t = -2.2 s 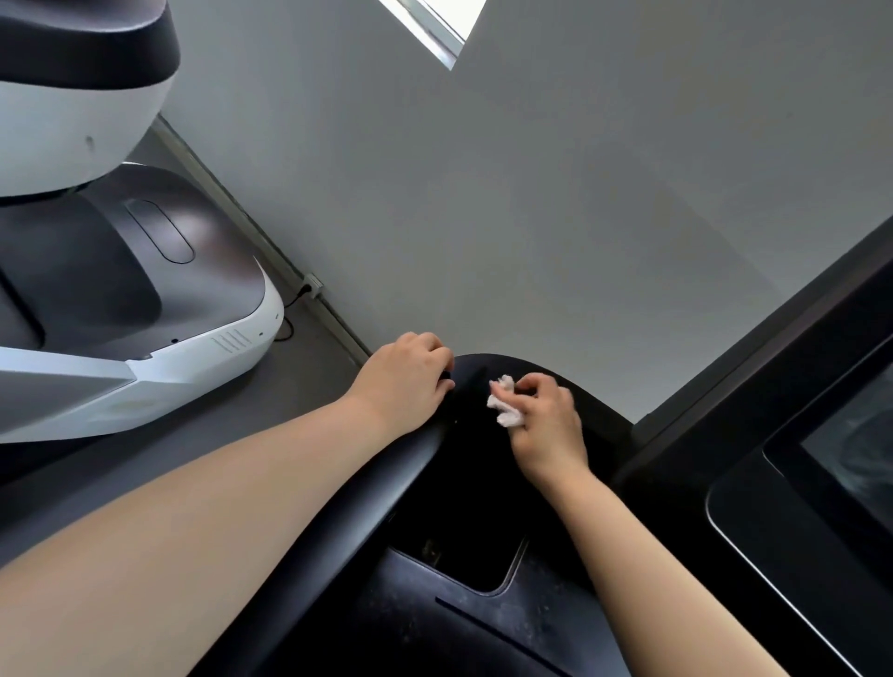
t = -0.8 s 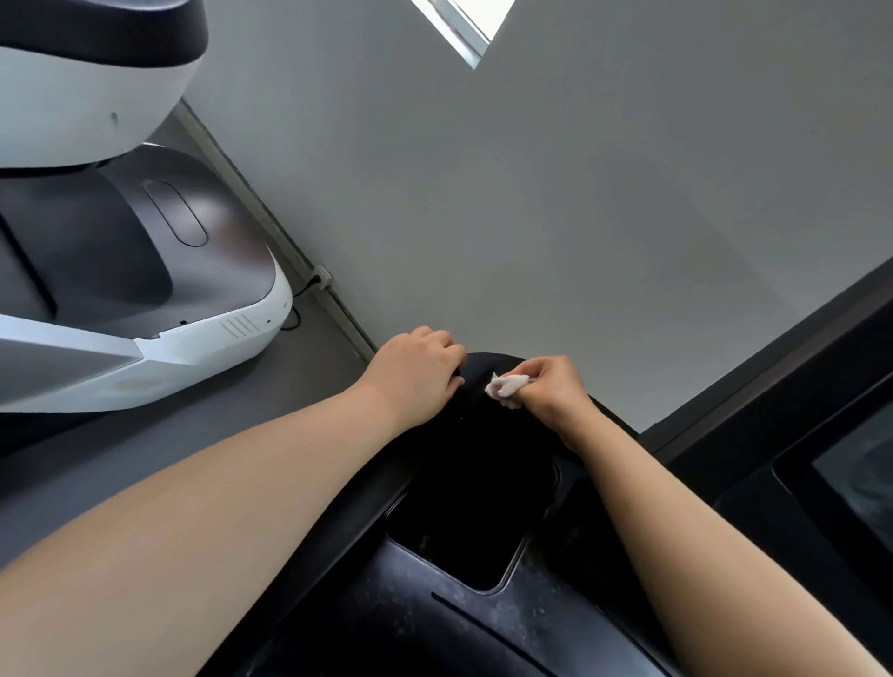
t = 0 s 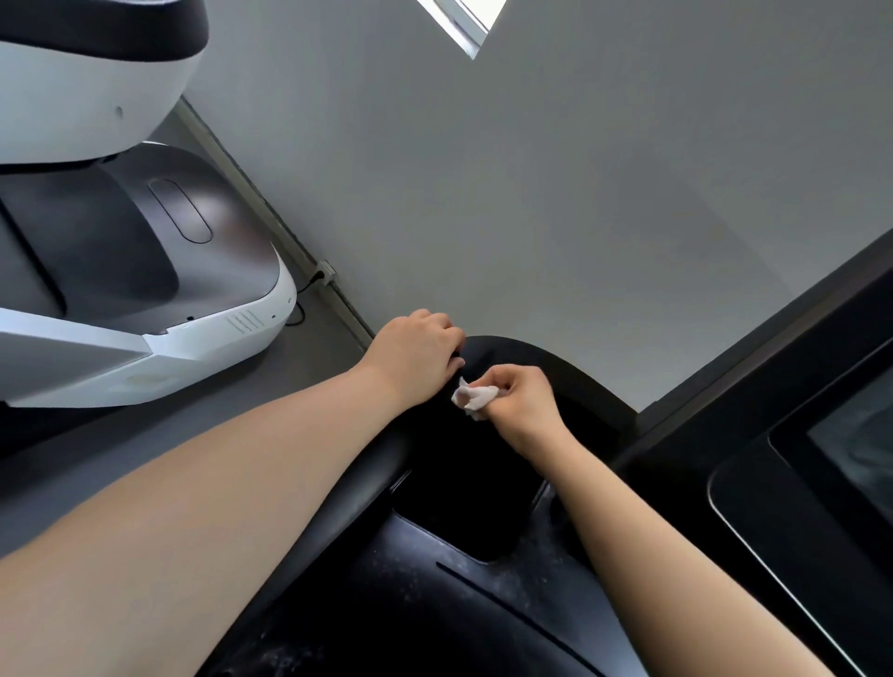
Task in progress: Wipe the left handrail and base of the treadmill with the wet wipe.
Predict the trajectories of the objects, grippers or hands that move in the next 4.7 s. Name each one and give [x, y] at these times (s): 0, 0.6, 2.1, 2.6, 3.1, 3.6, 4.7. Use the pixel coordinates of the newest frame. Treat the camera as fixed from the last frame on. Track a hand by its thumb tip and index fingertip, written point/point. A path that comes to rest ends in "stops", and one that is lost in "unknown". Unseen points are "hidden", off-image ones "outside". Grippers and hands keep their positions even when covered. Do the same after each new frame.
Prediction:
crumpled white wet wipe: [476, 398] [476, 402] [490, 370] [350, 468] [200, 611] outside [209, 559]
left hand: [467, 345]/[459, 338] [466, 347]/[457, 340] [466, 346]/[455, 339] [381, 403]/[392, 374] [245, 518]/[280, 472] [177, 505]/[240, 495] [174, 507]/[221, 494]
right hand: [450, 398]/[461, 404] [469, 399]/[469, 403] [501, 376]/[496, 379] [347, 484]/[343, 464] [191, 637]/[186, 600] outside [157, 593]/[209, 516]

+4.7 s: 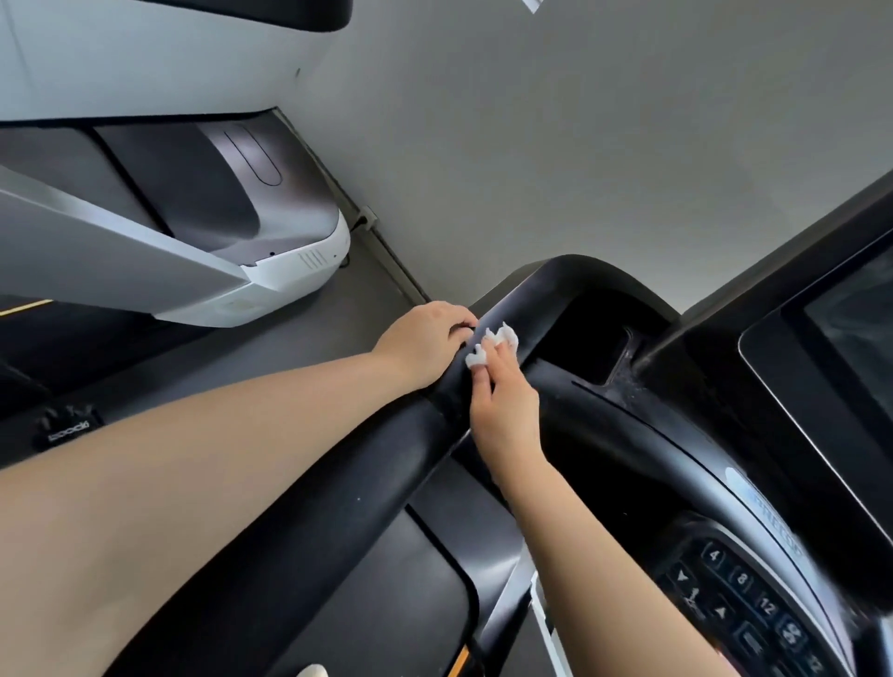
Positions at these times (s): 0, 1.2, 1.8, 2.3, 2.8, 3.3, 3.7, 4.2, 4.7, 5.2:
crumpled white wet wipe: [491, 345] [367, 491] [359, 512] [379, 492] [353, 498] [360, 525] [360, 519] [355, 506] [365, 509] [311, 607]
left hand: [463, 323]/[473, 323] [427, 412]/[426, 358] stops
right hand: [475, 355]/[479, 329] [364, 500]/[360, 512] [365, 506]/[361, 510] [370, 517]/[362, 497] [351, 512]/[345, 477] [375, 552]/[368, 510] [383, 539]/[370, 500] [375, 521]/[364, 493] [389, 521]/[372, 492] [312, 641]/[289, 615]

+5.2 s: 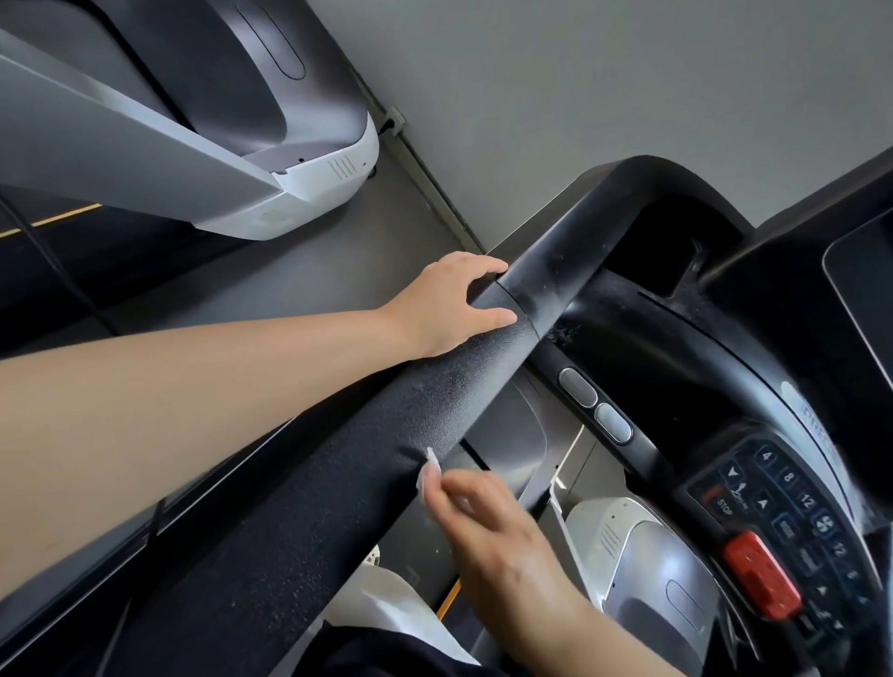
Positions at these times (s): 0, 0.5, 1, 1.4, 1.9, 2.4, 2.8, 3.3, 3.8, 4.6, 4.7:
crumpled white wet wipe: [427, 472] [540, 317] [542, 323] [542, 316] [521, 314] [520, 320] [571, 279] [529, 305] [564, 288] [511, 361] [510, 321]
left hand: [511, 312]/[506, 261] [485, 275]/[506, 263] [483, 275]/[507, 262] [485, 275]/[509, 263] [484, 275]/[509, 262] [494, 276]/[510, 267] [483, 277]/[505, 264] [497, 278]/[497, 273] [505, 296]/[524, 283] [494, 252]/[512, 247] [496, 246]/[513, 250]
right hand: [433, 497]/[407, 477] [548, 329]/[535, 315] [540, 325]/[540, 325] [533, 315]/[537, 318] [522, 313]/[518, 315] [529, 313]/[518, 321] [595, 307]/[581, 287] [543, 330]/[525, 304] [529, 297]/[565, 279] [438, 419]/[495, 346] [468, 371]/[501, 305]

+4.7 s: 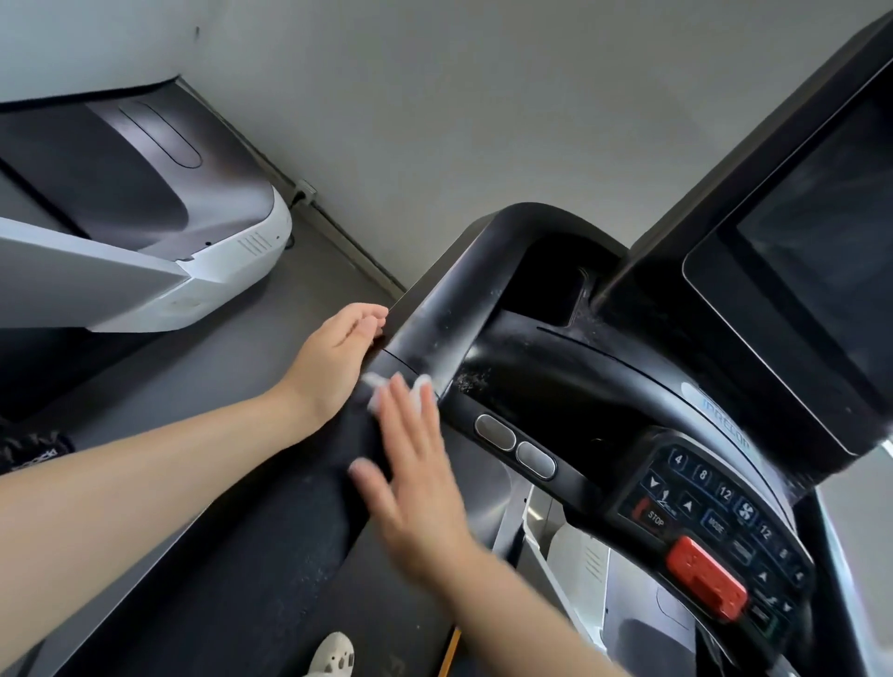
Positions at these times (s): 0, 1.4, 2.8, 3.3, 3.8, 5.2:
crumpled white wet wipe: [395, 389] outside outside outside outside hidden
left hand: [374, 316]/[394, 316] outside/[99, 600] [236, 664]/[289, 571] [262, 667]/[315, 572] outside unknown
right hand: [355, 452]/[389, 373] outside outside unknown

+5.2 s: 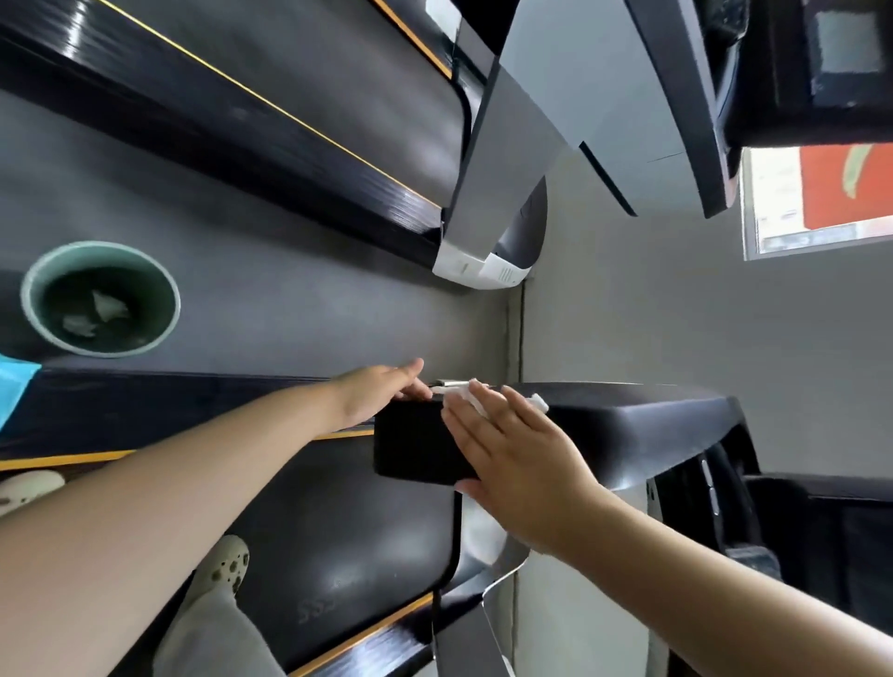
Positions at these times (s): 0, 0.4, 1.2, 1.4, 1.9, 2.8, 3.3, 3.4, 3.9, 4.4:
crumpled white wet wipe: [481, 401] [524, 403] [403, 394] [451, 387] [406, 418] [395, 395] [402, 389] [388, 395] [374, 410] [356, 432]
left hand: [419, 357]/[437, 399] [398, 368]/[424, 391] [360, 385]/[388, 403] [347, 383]/[376, 382] [358, 396]/[389, 382] [418, 428]/[388, 381] [405, 410]/[391, 370] [407, 426]/[382, 382] [366, 433]/[387, 405] [300, 423]/[359, 417]
right hand: [466, 473]/[472, 416] [510, 481]/[512, 418] [394, 456]/[374, 389] [370, 448]/[363, 382] [382, 496]/[354, 427] [488, 491]/[485, 434] [481, 493]/[479, 435] [481, 493]/[479, 435] [418, 499]/[398, 443] [385, 476]/[361, 447]

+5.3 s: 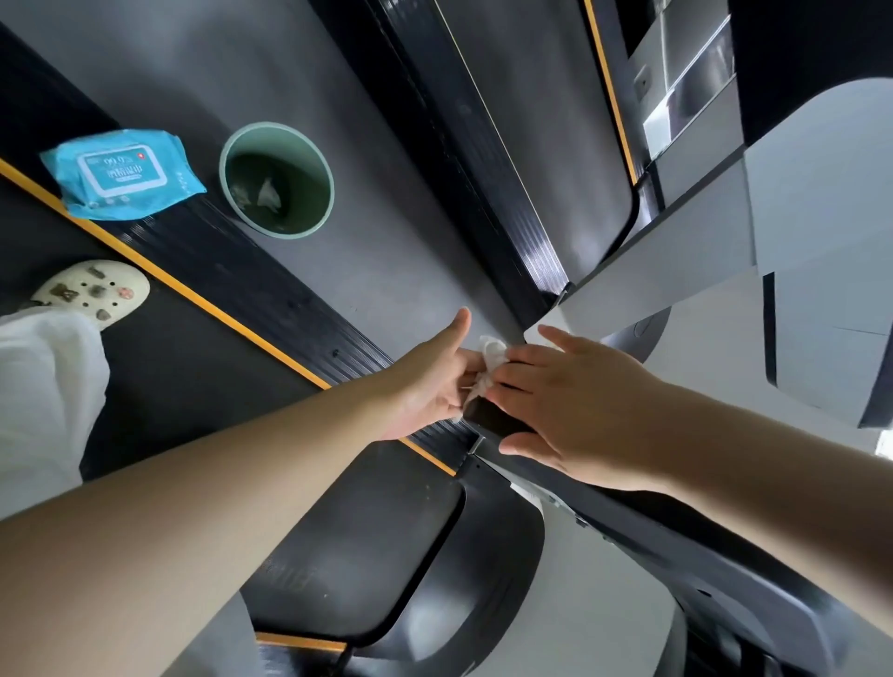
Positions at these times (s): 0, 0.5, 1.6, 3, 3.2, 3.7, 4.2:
crumpled white wet wipe: [487, 366] [490, 361] [482, 409] [478, 432] [482, 440] [506, 459] [497, 447]
left hand: [467, 314]/[518, 377] [463, 316]/[514, 358] [463, 384]/[514, 381] [449, 415]/[489, 397] [447, 410]/[500, 410] [474, 432]/[508, 419] [461, 447]/[498, 412]
right hand: [500, 430]/[509, 400] [500, 423]/[507, 397] [541, 467]/[531, 411] [582, 516]/[578, 438] [590, 516]/[580, 447] [633, 549]/[594, 465] [684, 577]/[651, 515]

